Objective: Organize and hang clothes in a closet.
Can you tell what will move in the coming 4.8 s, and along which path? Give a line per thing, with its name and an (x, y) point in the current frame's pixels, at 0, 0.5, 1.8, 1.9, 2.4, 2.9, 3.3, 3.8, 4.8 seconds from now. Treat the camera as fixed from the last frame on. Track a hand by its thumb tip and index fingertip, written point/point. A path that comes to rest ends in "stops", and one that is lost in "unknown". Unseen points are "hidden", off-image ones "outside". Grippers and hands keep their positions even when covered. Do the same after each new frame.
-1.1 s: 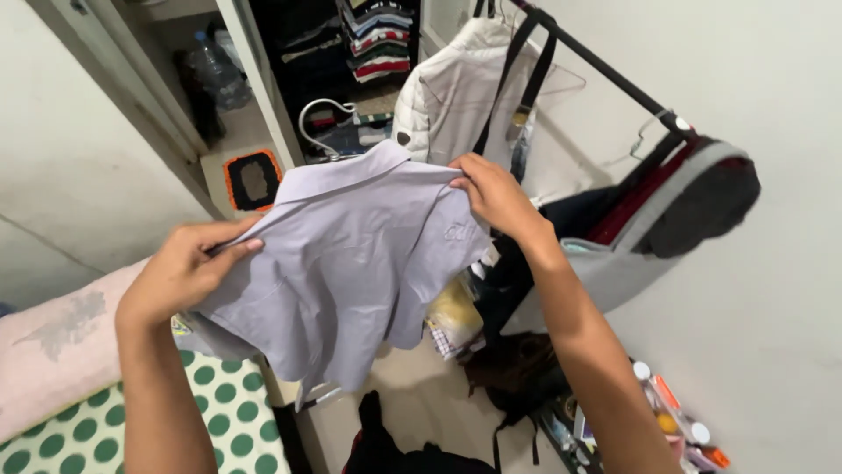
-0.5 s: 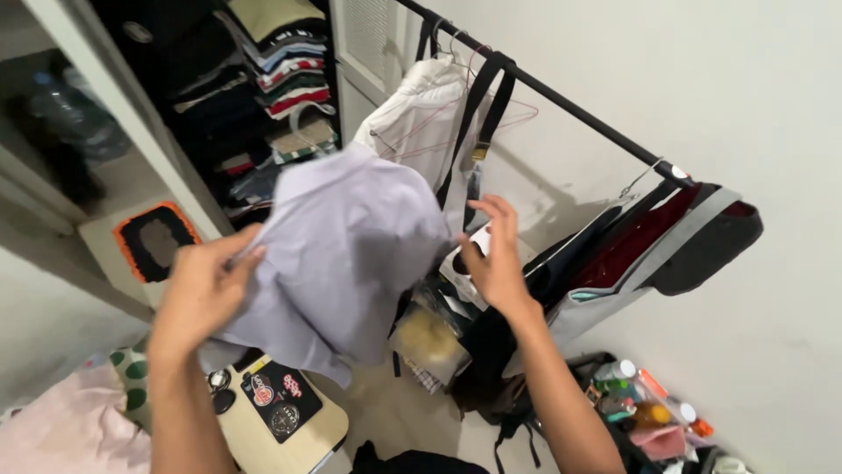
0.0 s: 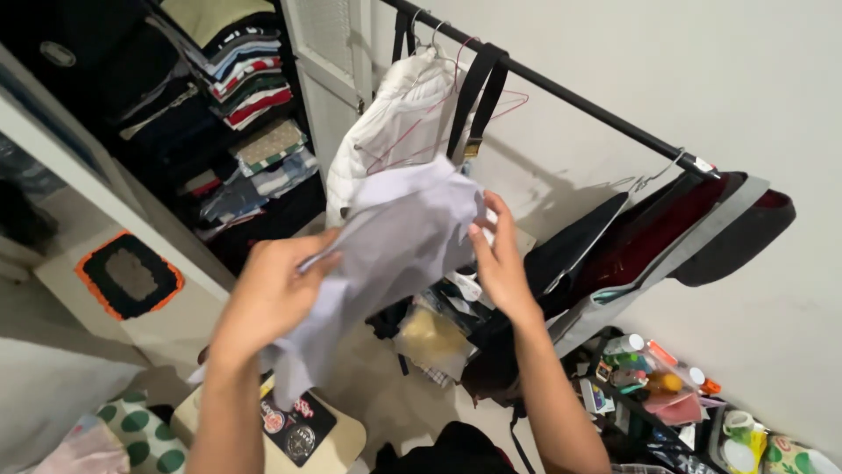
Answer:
lavender collared shirt on a wire hanger: (382, 250) (475, 174) (435, 160) (430, 157) (433, 150) (433, 163) (429, 169) (430, 161) (436, 182)
left hand: (334, 260)/(340, 232) (445, 156)/(461, 136) (380, 165)/(380, 158) (371, 161)/(373, 154) (381, 183)/(365, 173) (420, 254)/(400, 233) (371, 257)/(368, 255) (396, 251)/(388, 251) (411, 277)/(406, 284)
right hand: (472, 231)/(487, 196) (527, 129)/(540, 118) (461, 204)/(465, 197) (459, 187)/(462, 179) (463, 217)/(473, 214) (468, 212)/(463, 214) (483, 209)/(491, 195) (449, 225)/(458, 227) (456, 238)/(465, 216)

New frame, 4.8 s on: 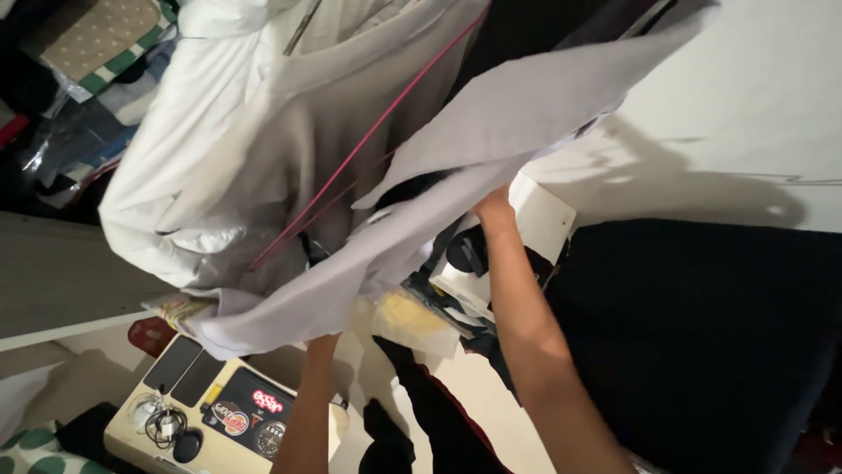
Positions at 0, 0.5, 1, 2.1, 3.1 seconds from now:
lavender collared shirt on a wire hanger: (434, 198) (414, 194) stops
left hand: (392, 297)/(386, 302) (428, 257)/(430, 235) (433, 253)/(432, 233) (455, 191)/(463, 196) (444, 200)/(441, 180)
right hand: (455, 210)/(469, 170) (461, 227)/(466, 205) (460, 224)/(465, 199) (467, 228)/(470, 200) (460, 236)/(449, 217)

